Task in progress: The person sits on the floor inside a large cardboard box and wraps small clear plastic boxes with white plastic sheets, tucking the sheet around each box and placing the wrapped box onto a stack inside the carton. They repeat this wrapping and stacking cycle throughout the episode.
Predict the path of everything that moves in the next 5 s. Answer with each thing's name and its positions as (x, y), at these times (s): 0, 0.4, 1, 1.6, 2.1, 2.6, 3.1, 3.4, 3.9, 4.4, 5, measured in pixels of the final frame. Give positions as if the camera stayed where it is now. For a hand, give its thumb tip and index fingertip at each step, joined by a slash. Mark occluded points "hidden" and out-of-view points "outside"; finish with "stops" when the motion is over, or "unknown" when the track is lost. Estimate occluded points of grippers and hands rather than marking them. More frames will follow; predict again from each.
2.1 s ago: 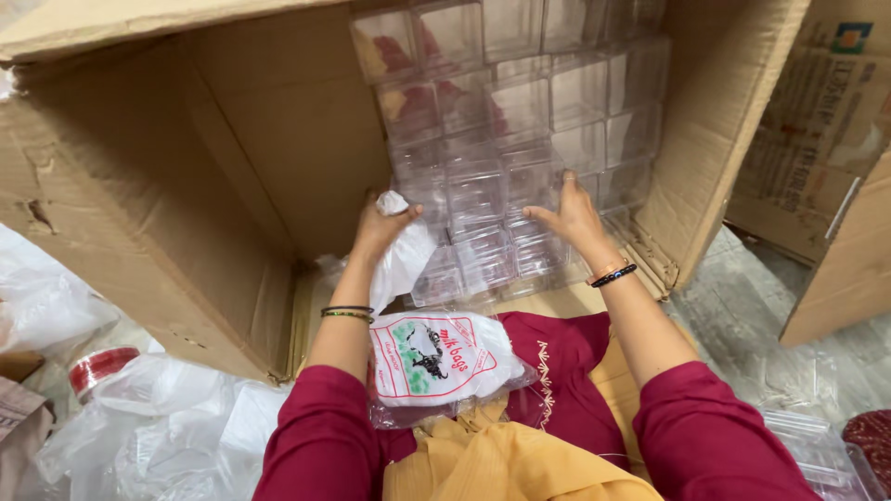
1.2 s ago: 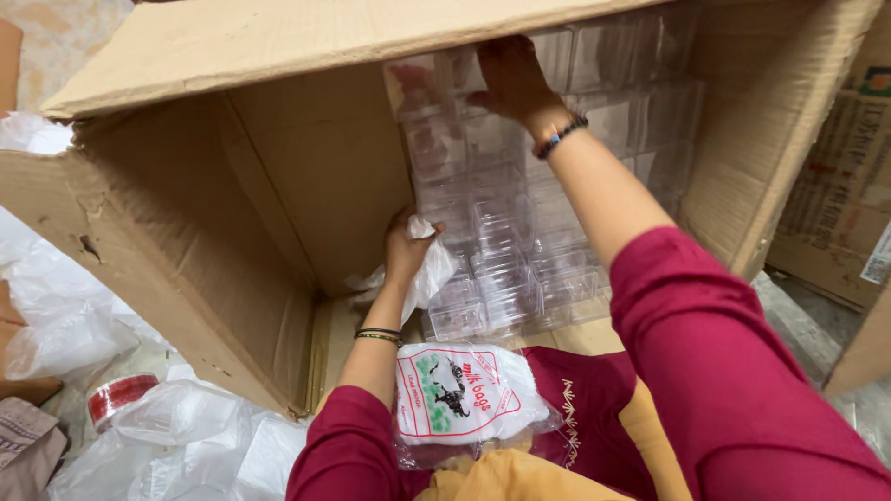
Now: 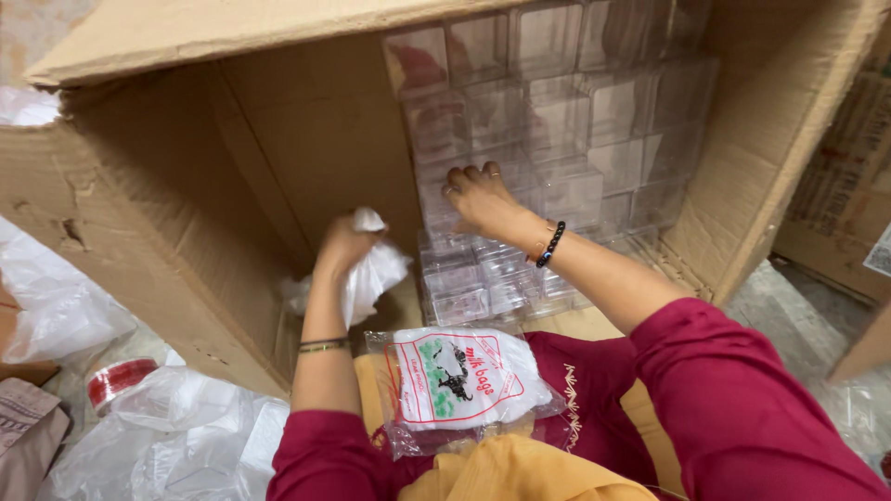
bunch of white plastic bags: (368, 271) (406, 302) (433, 290) (426, 296) (425, 295) (435, 301) (436, 304) (434, 308) stops
clear plastic box: (416, 60) (421, 63) (454, 134) (489, 235) (489, 235) hidden hidden hidden hidden hidden hidden
clear plastic box: (477, 46) (477, 46) (477, 46) (484, 47) (478, 48) (542, 221) (516, 213) (512, 208) (521, 216) stops
left hand: (390, 230)/(386, 226) (410, 263)/(412, 253) (444, 253)/(431, 238) (432, 252)/(430, 243) (433, 251)/(430, 240) (464, 273)/(426, 229) (463, 277)/(425, 230) stops
right hand: (459, 231)/(447, 191) (402, 83)/(402, 17) (465, 186)/(474, 135) (461, 82)/outside (466, 71)/(470, 20) (544, 243)/(544, 203) (533, 253)/(516, 210) (523, 249)/(516, 207) (542, 239)/(554, 209) (586, 204)/(614, 184) (530, 81)/(535, 2)

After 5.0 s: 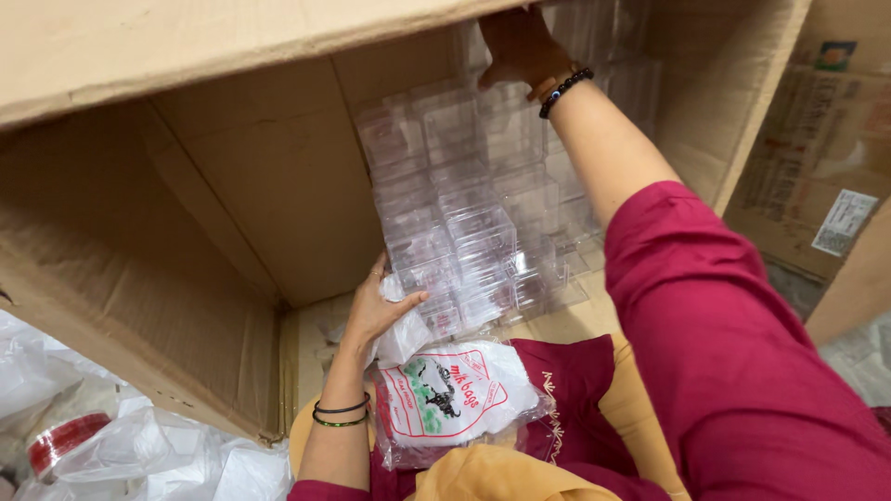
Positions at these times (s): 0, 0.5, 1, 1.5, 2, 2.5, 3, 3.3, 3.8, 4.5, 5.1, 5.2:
bunch of white plastic bags: (401, 331) (402, 330) (370, 360) (442, 416) (450, 419) (400, 355) (411, 347) (344, 498) outside outside outside outside
thin translucent plastic bag: hidden hidden hidden (481, 426) (495, 463) (452, 323) (432, 306) (360, 473) outside outside outside (111, 486)
clear plastic box: (512, 49) (572, 220) (543, 217) stops
left hand: (427, 296)/(385, 250) (426, 297)/(383, 252) (376, 310)/(375, 300) (454, 365)/(441, 364) (463, 369)/(460, 378) (379, 282)/(386, 264) (376, 259)/(384, 258) (300, 408)/(303, 408) (305, 452)/(314, 443) (347, 478)/(368, 463) outside outside
right hand: (477, 88)/(476, 7) (573, 216)/(610, 189) (559, 266)/(585, 233) (482, 368)/(473, 359) (492, 361)/(490, 368) (455, 256)/(457, 249) (447, 242)/(450, 243) (395, 390)/(396, 398) (379, 435)/(389, 432) (371, 445)/(375, 445) (430, 426)/(438, 417) (434, 423)/(441, 413)

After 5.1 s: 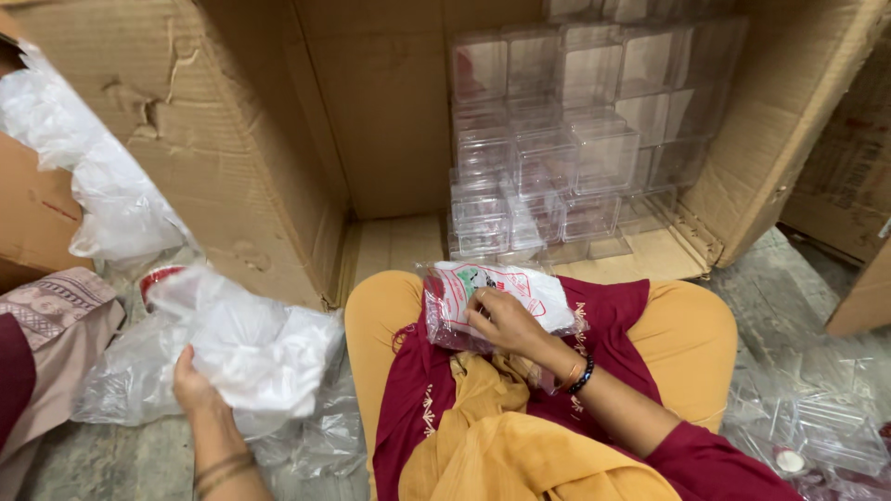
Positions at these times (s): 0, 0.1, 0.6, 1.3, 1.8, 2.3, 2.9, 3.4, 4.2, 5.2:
bunch of white plastic bags: (271, 369) (265, 361) (434, 335) (496, 315) (486, 342) (512, 228) (386, 406) (371, 425) (433, 295) (495, 314)
thin translucent plastic bag: (230, 317) (209, 298) (230, 324) hidden hidden hidden hidden hidden hidden hidden
thin translucent plastic bag: hidden hidden hidden (538, 304) (546, 302) (579, 141) (406, 296) (420, 344) (211, 305) hidden
left hand: (187, 333)/(199, 325) (194, 323)/(194, 331) (448, 285)/(442, 259) (504, 258)/(499, 284) (505, 257)/(513, 276) (508, 159)/(511, 144) (354, 313)/(359, 322) (378, 364)/(384, 353) (410, 245)/(415, 238) (502, 254)/(499, 261)
right hand: (467, 316)/(475, 313) (472, 313)/(479, 308) (461, 283)/(458, 269) (528, 276)/(525, 283) (561, 260)/(553, 267) (562, 161)/(567, 141) (435, 311)/(422, 298) (437, 294)/(442, 277) (496, 190)/(534, 150) (532, 243)/(530, 255)

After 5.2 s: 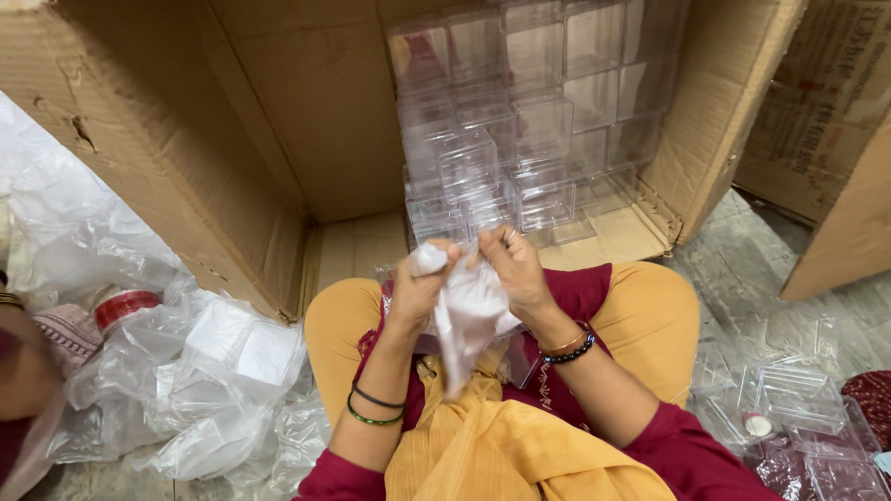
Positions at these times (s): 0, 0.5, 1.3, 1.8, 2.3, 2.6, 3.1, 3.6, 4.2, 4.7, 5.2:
bunch of white plastic bags: (452, 313) (409, 303) (369, 425) (246, 389) (393, 315) (401, 322) (409, 331) (375, 315) (382, 266) (363, 405) (292, 411)
thin translucent plastic bag: (476, 292) (464, 261) (408, 354) (196, 329) (151, 301) (151, 301) (151, 301) (151, 301) (151, 301) (151, 301) hidden
thin translucent plastic bag: hidden hidden hidden hidden (422, 270) (457, 298) (460, 313) (461, 283) (441, 197) (354, 320) (220, 311)
left hand: (454, 251)/(453, 258) (421, 205)/(429, 196) (391, 349)/(401, 367) (183, 322)/(176, 356) (392, 242)/(390, 224) (426, 244)/(414, 222) (436, 262)/(437, 256) (395, 232)/(405, 233) (354, 201)/(360, 205) (330, 319)/(341, 330) (233, 331)/(252, 348)
right hand: (483, 238)/(483, 250) (503, 190)/(500, 182) (396, 284)/(391, 289) (430, 153)/(431, 125) (426, 239)/(420, 229) (464, 233)/(461, 238) (473, 249)/(469, 242) (472, 218)/(473, 217) (424, 221)/(429, 197) (385, 276)/(391, 282) (386, 311)/(397, 308)

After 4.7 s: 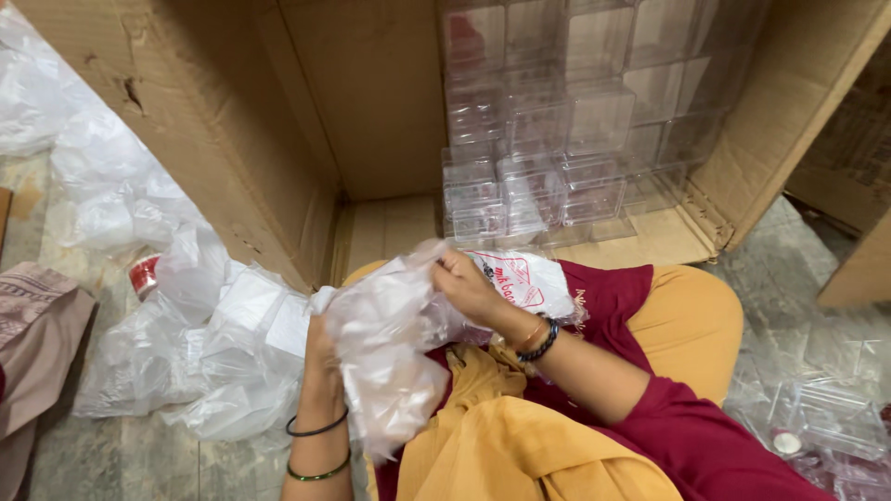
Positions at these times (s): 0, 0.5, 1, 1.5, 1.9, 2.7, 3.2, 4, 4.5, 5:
bunch of white plastic bags: (387, 390) (318, 390) (358, 304) (450, 302) (474, 295) (490, 222) (443, 319) (318, 385) (293, 315) (480, 267)
thin translucent plastic bag: (387, 306) (254, 287) (207, 286) hidden hidden hidden hidden hidden hidden hidden
thin translucent plastic bag: hidden hidden hidden (487, 264) (505, 279) (499, 96) (419, 220) (280, 293) (197, 265) hidden
clear plastic box: (601, 122) (601, 122) (601, 122) (601, 122) (601, 122) (601, 122) (601, 122) (601, 122) (512, 128) (514, 124)
left hand: (359, 302)/(369, 314) (266, 307)/(281, 325) (330, 261)/(333, 232) (468, 235)/(460, 234) (486, 233)/(483, 247) (496, 144)/(503, 126) (437, 223)/(441, 215) (286, 320)/(282, 307) (267, 265)/(269, 261) (490, 205)/(486, 196)
right hand: (421, 264)/(426, 271) (419, 300)/(429, 297) (445, 256)/(444, 250) (506, 248)/(500, 244) (522, 229)/(518, 236) (558, 116)/(559, 122) (500, 203)/(497, 202) (534, 142)/(582, 108) (484, 149)/(528, 97) (511, 217)/(509, 213)

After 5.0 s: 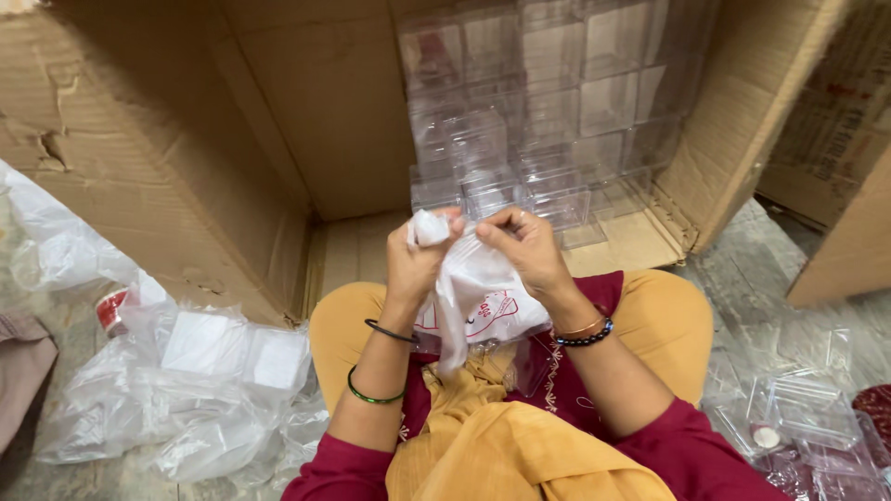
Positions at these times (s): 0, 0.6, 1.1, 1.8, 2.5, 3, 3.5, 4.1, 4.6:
bunch of white plastic bags: (451, 285) (454, 293) (446, 234) (395, 377) (170, 357) (466, 70) (497, 53) (496, 68) (466, 99)
thin translucent plastic bag: (477, 267) (479, 279) (487, 164) (443, 312) (196, 305) hidden hidden hidden hidden
left hand: (457, 223)/(453, 214) (464, 230)/(462, 252) (439, 152)/(441, 135) (415, 278)/(426, 288) (187, 306)/(150, 351) outside outside outside (541, 18)/outside
right hand: (479, 233)/(478, 229) (504, 224)/(496, 239) (505, 126)/(507, 117) (454, 230)/(446, 231) (485, 238)/(488, 232) outside outside outside outside

